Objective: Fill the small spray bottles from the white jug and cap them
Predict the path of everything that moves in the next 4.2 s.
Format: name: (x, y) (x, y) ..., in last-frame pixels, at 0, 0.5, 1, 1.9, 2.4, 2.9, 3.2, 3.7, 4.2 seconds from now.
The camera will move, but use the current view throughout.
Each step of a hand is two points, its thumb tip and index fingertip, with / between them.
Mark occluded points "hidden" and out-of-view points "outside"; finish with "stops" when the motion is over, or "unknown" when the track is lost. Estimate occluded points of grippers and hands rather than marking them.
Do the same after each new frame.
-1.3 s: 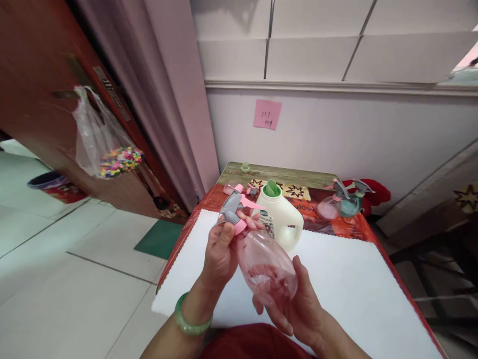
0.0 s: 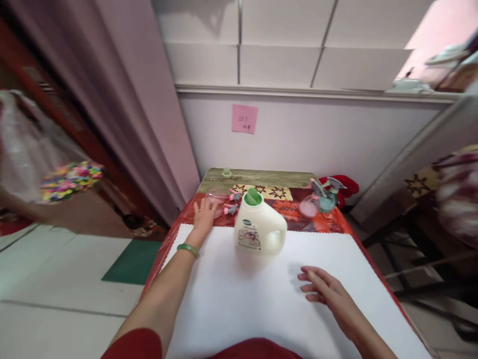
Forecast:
cloudy pink spray bottle: (309, 206) (312, 204) (311, 204) (294, 275) (289, 272) (290, 261) (291, 258) (297, 259) (300, 213)
pink and grey spray head: (317, 188) (319, 187) (320, 186) (275, 210) (268, 202) (268, 201) (270, 201) (176, 177) (196, 236)
left hand: (209, 214)/(217, 202) (200, 245)/(190, 226) (180, 272)/(174, 262) (275, 216)/(288, 213) (263, 207)/(273, 211) (266, 208)/(272, 212) (266, 208)/(269, 213) (172, 184)/(192, 181) (195, 239)/(198, 234)
right hand: (308, 268)/(301, 271) (311, 210)/(327, 208) (303, 207)/(318, 204) (321, 250)/(261, 257) (309, 257)/(255, 280) (312, 256)/(263, 244) (303, 260)/(272, 246) (284, 280)/(307, 245) (293, 231)/(309, 200)

